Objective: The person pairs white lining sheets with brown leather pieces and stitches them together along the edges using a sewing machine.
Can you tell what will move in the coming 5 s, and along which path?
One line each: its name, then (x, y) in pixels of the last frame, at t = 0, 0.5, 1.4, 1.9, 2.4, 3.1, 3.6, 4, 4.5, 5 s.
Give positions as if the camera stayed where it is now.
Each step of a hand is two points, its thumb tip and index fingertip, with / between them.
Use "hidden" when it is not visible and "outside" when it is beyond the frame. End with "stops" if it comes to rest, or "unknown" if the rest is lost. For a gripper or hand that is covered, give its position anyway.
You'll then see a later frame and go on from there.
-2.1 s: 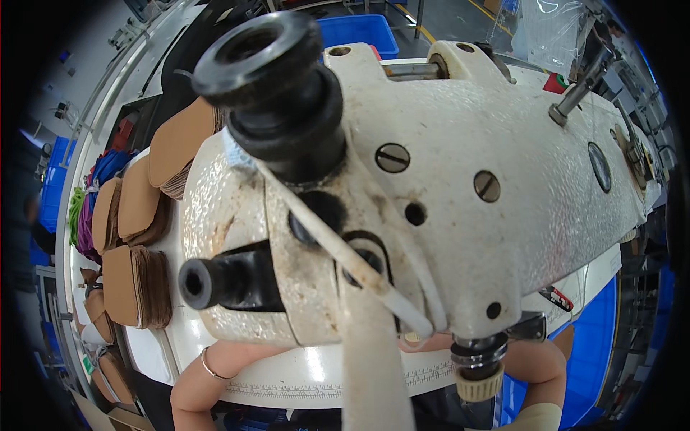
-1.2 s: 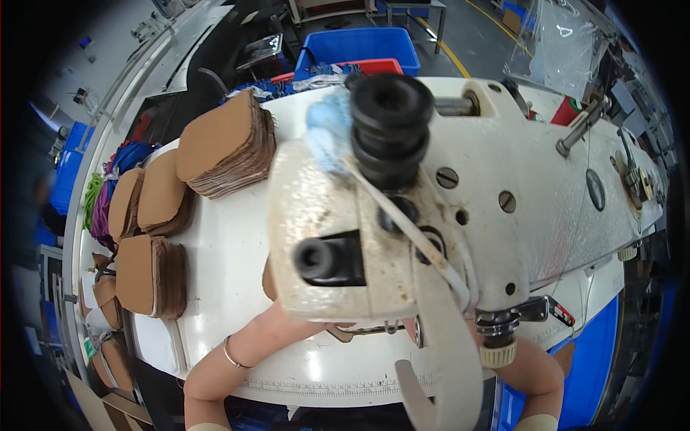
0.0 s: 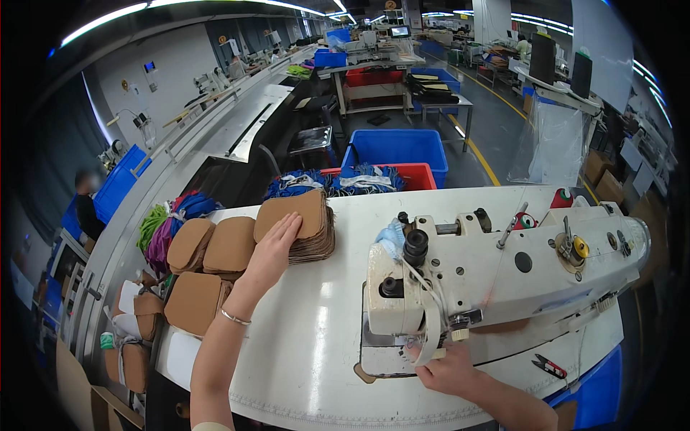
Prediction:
brown leather piece: (505, 325) (491, 331) (377, 388) (348, 382) (349, 374) stops
white lining sheet: (183, 358) (183, 358) (183, 358) (183, 358) (196, 360) (198, 360) (111, 345) (331, 408) (336, 412) (339, 382)
left hand: (286, 240)/(297, 216) (319, 345)/(321, 313) (356, 409)/(367, 383) (223, 365)/(223, 358) (199, 375)/(198, 371) (198, 373)/(197, 372) (100, 354)/(107, 338) (291, 411)/(281, 375) (297, 406)/(293, 389) (295, 373)/(299, 365)
right hand: (420, 361)/(409, 351) (495, 325)/(495, 313) (399, 415)/(393, 393) (371, 415)/(359, 395) (302, 418)/(283, 400) (226, 392)/(210, 378) (215, 403)/(202, 373) (333, 409)/(323, 396) outside/(375, 399) (388, 417)/(378, 405)

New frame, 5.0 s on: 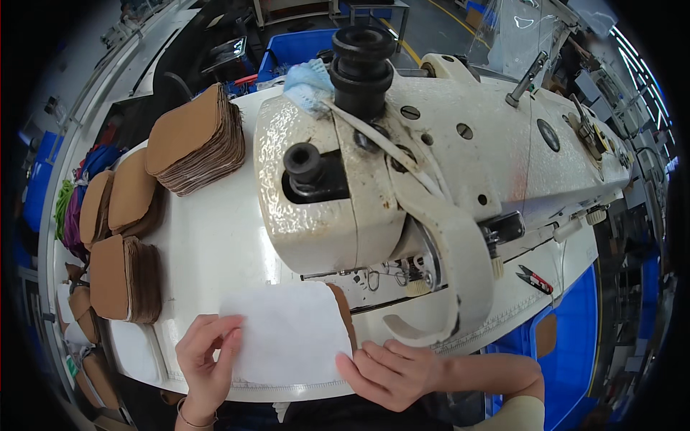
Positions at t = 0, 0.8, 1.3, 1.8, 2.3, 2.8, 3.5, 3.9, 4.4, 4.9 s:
white lining sheet: (289, 334) (295, 333) (300, 334) (316, 332) (328, 327) (329, 304) stops
brown leather piece: (108, 277) (108, 277) (108, 277) (108, 277) (108, 277) (108, 277) (107, 276) (103, 270) (278, 381) (301, 340)
left hand: (235, 334)/(236, 323) (253, 332)/(253, 319) (254, 333)/(252, 314) (260, 332)/(258, 315) (280, 346)/(272, 308) (130, 325)/(123, 318) (132, 304)/(124, 296) (117, 299)/(113, 295) (279, 356)/(269, 336) (313, 304)/(309, 295)
right hand: (363, 369)/(346, 358) (368, 370)/(353, 350) (369, 369)/(357, 356) (368, 358)/(359, 353) (331, 366)/(321, 316) (326, 369)/(312, 304) (337, 360)/(321, 303) (331, 362)/(311, 309) (301, 370)/(289, 366) (362, 357)/(342, 342)

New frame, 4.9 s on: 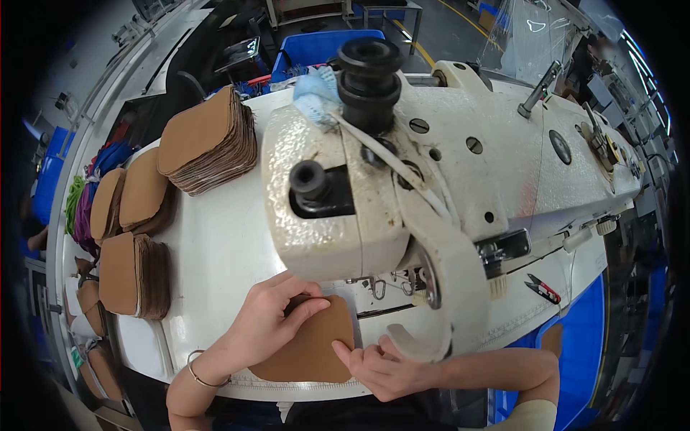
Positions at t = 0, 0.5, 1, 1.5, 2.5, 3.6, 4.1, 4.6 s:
brown leather piece: (307, 342) (313, 343) (313, 343) (323, 327) hidden hidden hidden (331, 331)
left hand: (320, 307)/(317, 298) (317, 308)/(322, 293) (322, 308)/(326, 291) (320, 291)/(334, 273) (317, 327)/(325, 311) (292, 287)/(317, 277) (306, 276)/(334, 257) (336, 302)/(346, 281)
right hand: (367, 361)/(348, 345) (375, 358)/(359, 331) (375, 364)/(367, 341) (353, 336)/(340, 316) (383, 339)/(369, 327) (387, 328)/(391, 321) (382, 299)/(383, 290) (386, 319)/(386, 312)

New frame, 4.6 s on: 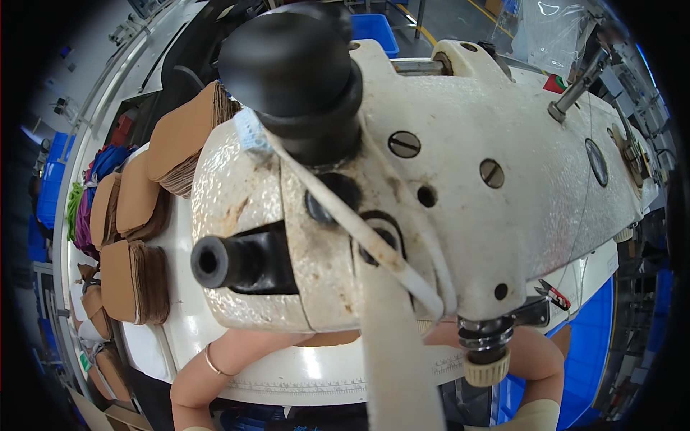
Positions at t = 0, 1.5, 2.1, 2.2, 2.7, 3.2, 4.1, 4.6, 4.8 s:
left hand: (335, 307)/(344, 285) (308, 335)/(317, 325) (302, 319)/(330, 308) (300, 309)/(324, 297) (320, 289)/(344, 265) (325, 332)/(355, 311) (328, 321)/(348, 298) (317, 324)/(339, 304) (310, 303)/(330, 283)
right hand: (387, 323)/(387, 316) (381, 354)/(366, 338) (385, 338)/(388, 337) (381, 331)/(378, 331) (387, 310)/(389, 301) (381, 309)/(382, 301) stops

